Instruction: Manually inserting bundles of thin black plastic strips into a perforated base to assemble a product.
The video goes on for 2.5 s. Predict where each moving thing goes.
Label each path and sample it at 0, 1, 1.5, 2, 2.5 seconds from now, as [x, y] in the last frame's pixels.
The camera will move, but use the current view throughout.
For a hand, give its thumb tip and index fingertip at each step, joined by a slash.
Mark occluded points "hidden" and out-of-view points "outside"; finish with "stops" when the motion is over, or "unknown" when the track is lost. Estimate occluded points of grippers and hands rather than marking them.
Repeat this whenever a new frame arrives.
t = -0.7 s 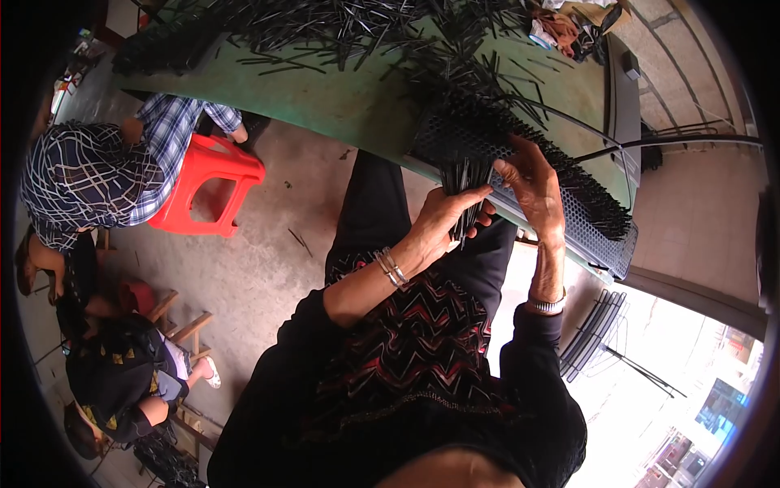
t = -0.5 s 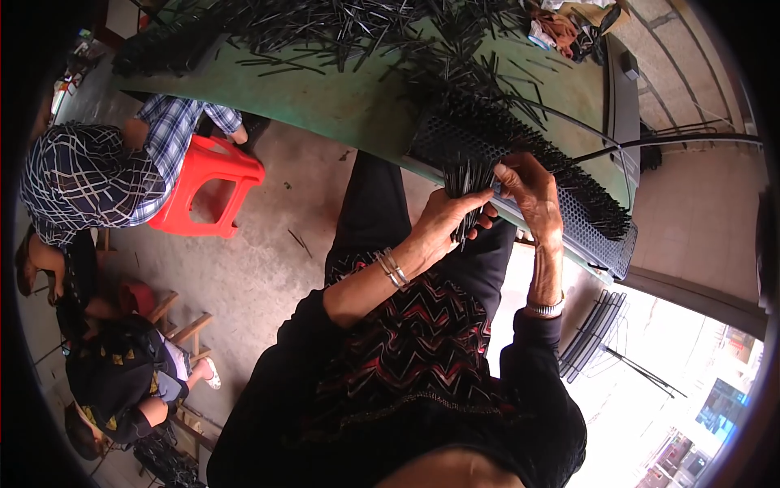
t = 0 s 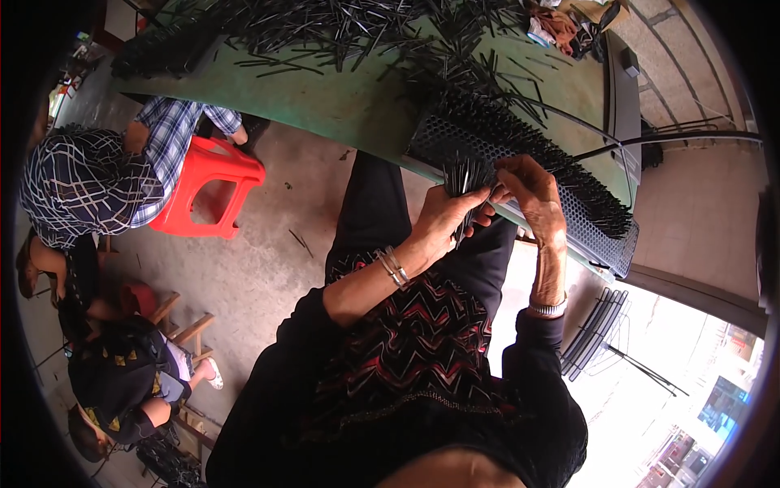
bundle of thin black plastic strips: [466, 188] [464, 195] [466, 198] [471, 198] [477, 199]
left hand: [488, 189]/[489, 198] [481, 186]/[483, 193] [485, 191]/[484, 214] [490, 193]/[490, 210] [499, 202]/[501, 208]
right hand: [502, 172]/[498, 167] [551, 145]/[549, 142] [548, 149]/[544, 145] [526, 151]/[525, 136] [514, 180]/[508, 178]

